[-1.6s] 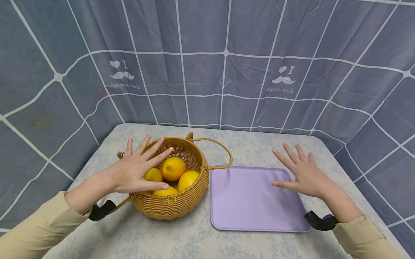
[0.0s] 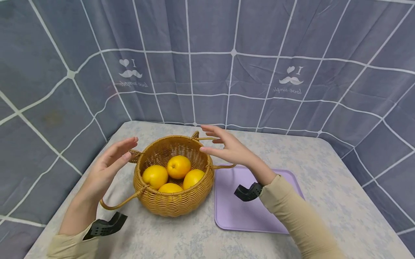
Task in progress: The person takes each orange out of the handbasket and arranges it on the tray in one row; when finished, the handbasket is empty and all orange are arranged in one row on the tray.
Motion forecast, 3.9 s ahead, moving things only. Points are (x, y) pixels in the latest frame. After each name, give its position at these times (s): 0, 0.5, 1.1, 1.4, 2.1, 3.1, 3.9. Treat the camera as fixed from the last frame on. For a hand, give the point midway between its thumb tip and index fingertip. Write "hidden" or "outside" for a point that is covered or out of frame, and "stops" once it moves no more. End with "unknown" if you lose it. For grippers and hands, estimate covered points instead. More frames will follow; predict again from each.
left hand: (130, 148) (137, 150) (143, 154) stops
right hand: (199, 137) (172, 129) (158, 141) (159, 150) (165, 170) stops

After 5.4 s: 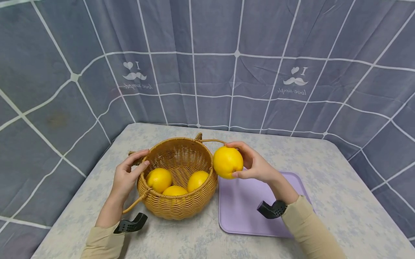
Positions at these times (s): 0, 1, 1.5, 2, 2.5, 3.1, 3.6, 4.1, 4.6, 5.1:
orange: (228, 162) (236, 189) (232, 190) (232, 191) (233, 190) (235, 190) (232, 192) stops
right hand: (227, 161) (233, 192) (229, 193) (229, 191) (229, 192) (229, 192) (234, 192) (239, 177) (215, 150) (179, 131)

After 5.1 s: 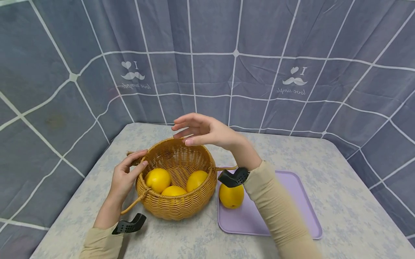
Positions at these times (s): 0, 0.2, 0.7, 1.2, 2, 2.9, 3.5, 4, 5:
right hand: (178, 132) (166, 129) (155, 127) (155, 141) (151, 166) (151, 176) (155, 175) stops

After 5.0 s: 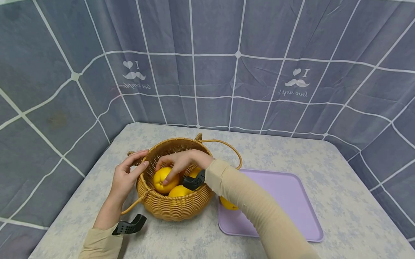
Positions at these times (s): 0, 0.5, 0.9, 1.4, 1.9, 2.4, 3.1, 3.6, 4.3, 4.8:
orange: (166, 180) (164, 180) (165, 179) (176, 164) (208, 155) (235, 161) (256, 175) (260, 184) (260, 192) (258, 195)
right hand: (158, 178) (157, 176) (160, 174) (175, 158) (209, 151) (239, 157) (260, 174) (264, 184) (262, 192) (260, 195)

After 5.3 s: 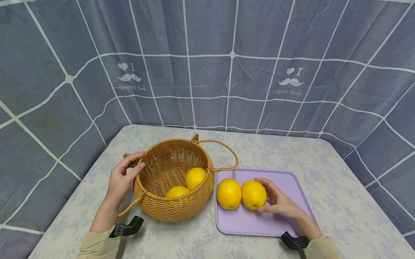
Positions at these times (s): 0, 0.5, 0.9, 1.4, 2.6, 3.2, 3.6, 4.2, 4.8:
right hand: (256, 194) (254, 196) (254, 195) (253, 195) (254, 195) (253, 194) (253, 195) (257, 191) (257, 166)

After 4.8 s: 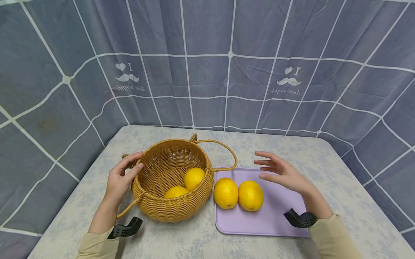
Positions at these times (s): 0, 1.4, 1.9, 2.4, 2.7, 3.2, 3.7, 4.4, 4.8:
orange: (195, 178) (195, 178) (195, 178) (195, 178) (195, 178) (195, 178) (195, 178) (189, 185) (188, 186)
orange: (176, 192) (176, 192) (176, 192) (176, 192) (176, 192) (176, 192) (174, 194) (167, 194) (166, 194)
right hand: (256, 165) (175, 137) (160, 142) (158, 156) (160, 164) (162, 173) (166, 178) (173, 183) (177, 188)

